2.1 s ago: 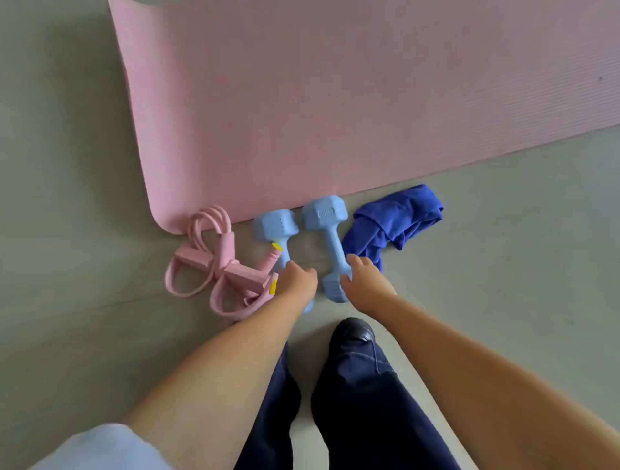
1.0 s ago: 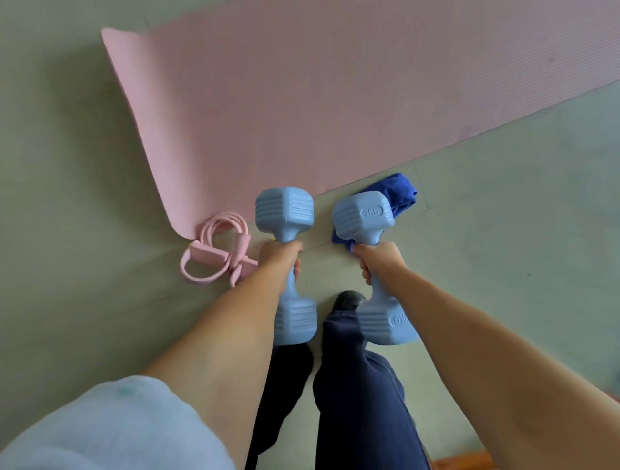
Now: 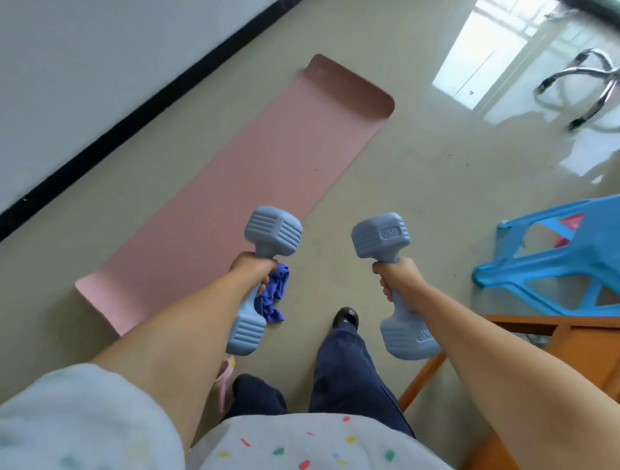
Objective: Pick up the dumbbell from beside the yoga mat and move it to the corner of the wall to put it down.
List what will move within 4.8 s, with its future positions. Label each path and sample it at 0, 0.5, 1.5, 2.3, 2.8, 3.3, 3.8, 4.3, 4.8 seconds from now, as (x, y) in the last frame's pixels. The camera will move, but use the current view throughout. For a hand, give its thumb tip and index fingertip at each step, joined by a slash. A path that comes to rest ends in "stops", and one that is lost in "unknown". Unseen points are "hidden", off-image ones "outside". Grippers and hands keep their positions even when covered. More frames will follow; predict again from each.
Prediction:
light blue dumbbell: (259, 279) (372, 172) outside outside outside outside outside (437, 3) (439, 7)
light blue dumbbell: (396, 286) (513, 176) outside outside outside outside outside outside outside
left hand: (273, 269)/(272, 269) (399, 157)/(401, 157) outside outside outside outside outside outside outside
right hand: (377, 272)/(379, 273) (487, 170)/(490, 169) outside outside outside outside outside outside outside

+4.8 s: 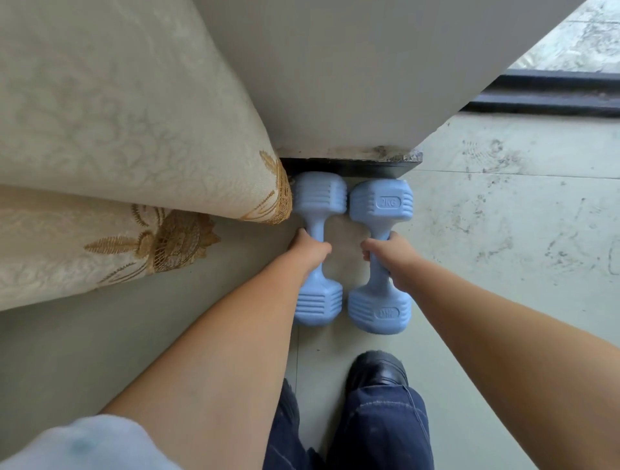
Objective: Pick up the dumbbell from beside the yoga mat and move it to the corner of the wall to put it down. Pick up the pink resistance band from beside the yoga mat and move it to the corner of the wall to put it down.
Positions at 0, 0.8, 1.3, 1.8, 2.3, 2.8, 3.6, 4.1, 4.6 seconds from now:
light blue dumbbell: (317, 248) (318, 234) (318, 234) (318, 234) hidden hidden hidden hidden hidden
light blue dumbbell: (380, 256) (397, 383) (397, 383) (397, 383) hidden hidden hidden hidden hidden

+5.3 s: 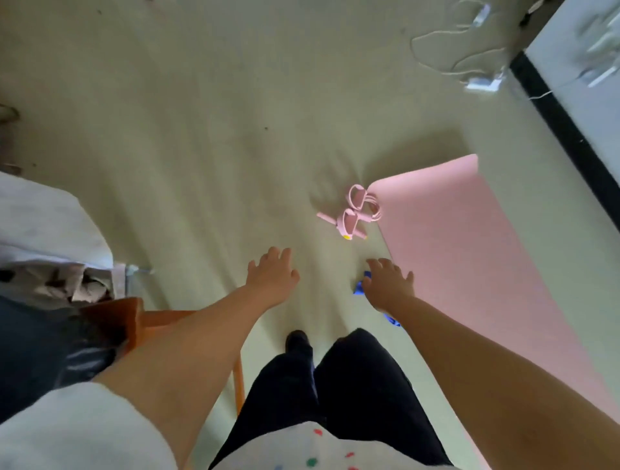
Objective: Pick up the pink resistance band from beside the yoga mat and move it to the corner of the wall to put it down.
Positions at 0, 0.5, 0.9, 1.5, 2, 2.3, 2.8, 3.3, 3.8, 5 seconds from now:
pink resistance band: (353, 213) (353, 213) (353, 213) (345, 214) (366, 171) (408, 146) (443, 246) outside outside hidden
left hand: (293, 267)/(288, 247) (321, 205)/(320, 197) (329, 218)/(331, 211) (334, 226)/(329, 228) (327, 181)/(326, 179) (351, 154)/(350, 150) (386, 200)/(389, 196) outside outside unknown
right hand: (366, 277)/(368, 259) (373, 217)/(375, 213) (350, 225)/(360, 226) (349, 233)/(356, 230) (374, 196)/(381, 197) (417, 182)/(430, 183) (411, 286)/(419, 299) outside outside unknown

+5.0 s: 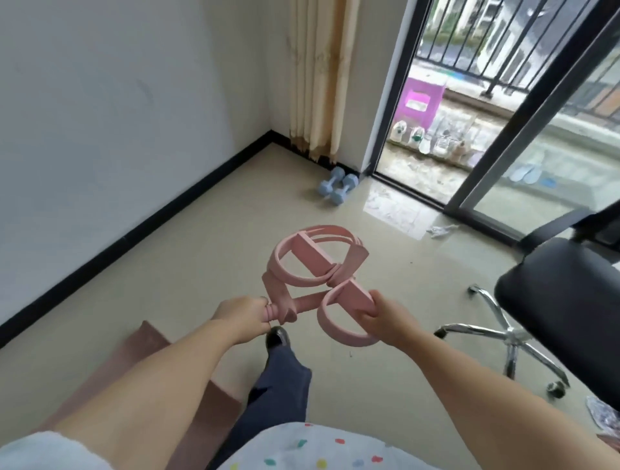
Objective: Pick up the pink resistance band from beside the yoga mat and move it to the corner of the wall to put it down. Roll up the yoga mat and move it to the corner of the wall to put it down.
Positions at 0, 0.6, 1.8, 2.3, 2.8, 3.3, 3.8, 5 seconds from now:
pink resistance band: (320, 281) (322, 159) (296, 114) (303, 167) (308, 178) stops
left hand: (266, 320)/(264, 316) (281, 163)/(281, 163) (278, 103)/(271, 108) (289, 165)/(286, 166) (293, 182)/(291, 178) (294, 151)/(293, 149) (285, 82)/(285, 78) (245, 124)/(227, 130)
right hand: (358, 310)/(367, 310) (345, 168)/(352, 171) (307, 112)/(312, 116) (311, 167)/(314, 169) (315, 179)/(319, 180) (310, 155)/(316, 155) (295, 79)/(298, 76) (248, 98)/(231, 97)

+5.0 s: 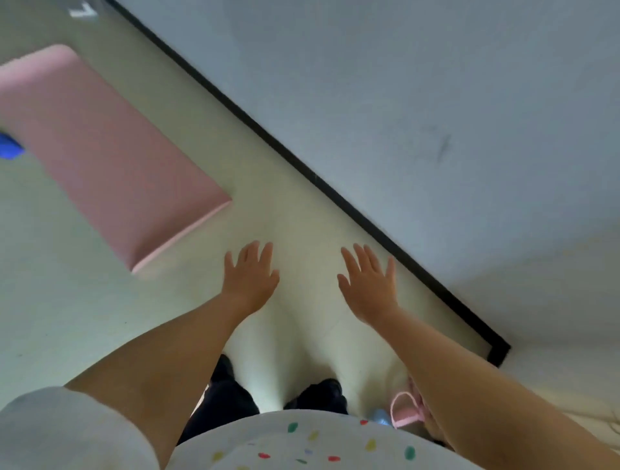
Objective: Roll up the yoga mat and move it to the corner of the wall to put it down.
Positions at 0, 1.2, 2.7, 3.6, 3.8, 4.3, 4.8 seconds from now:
pink yoga mat: (102, 155) (102, 155) (148, 197) (147, 199) (147, 199) (148, 201) (145, 195)
left hand: (275, 265)/(268, 238) (70, 169)/(56, 160) (175, 235)/(177, 225) (159, 233)/(162, 229) (159, 236)/(158, 237) (156, 233)/(154, 235) (157, 229)/(154, 215)
right hand: (339, 271)/(345, 243) (118, 141)/(115, 131) (183, 220)/(185, 221) (182, 217)/(177, 221) (181, 217)/(182, 218) (197, 228)/(176, 224) (172, 211)/(163, 212)

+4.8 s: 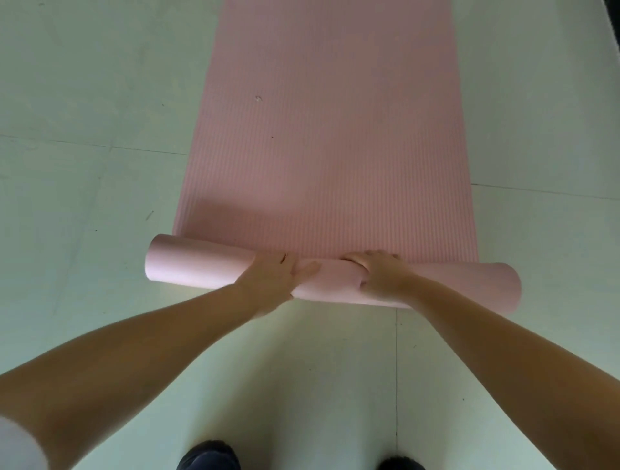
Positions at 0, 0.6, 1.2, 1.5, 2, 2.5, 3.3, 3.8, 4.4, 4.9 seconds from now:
pink yoga mat: (331, 160) (330, 143) (321, 208) (320, 205) (318, 193) (316, 183) (316, 188) (319, 180) (327, 198) (329, 173)
left hand: (297, 290)/(319, 255) (291, 272)/(295, 218) (260, 364)/(270, 328) (268, 350)/(286, 297) (286, 345)/(305, 287) (280, 340)/(289, 292) (275, 280)/(269, 261) (289, 307)/(310, 256) (303, 375)/(339, 310) (306, 292)/(319, 242)
right hand: (363, 283)/(340, 258) (367, 259)/(351, 227) (345, 367)/(343, 343) (344, 356)/(340, 336) (349, 362)/(346, 317) (353, 326)/(334, 297) (356, 386)/(344, 315) (362, 307)/(334, 266) (384, 278)/(384, 252) (372, 320)/(369, 248)

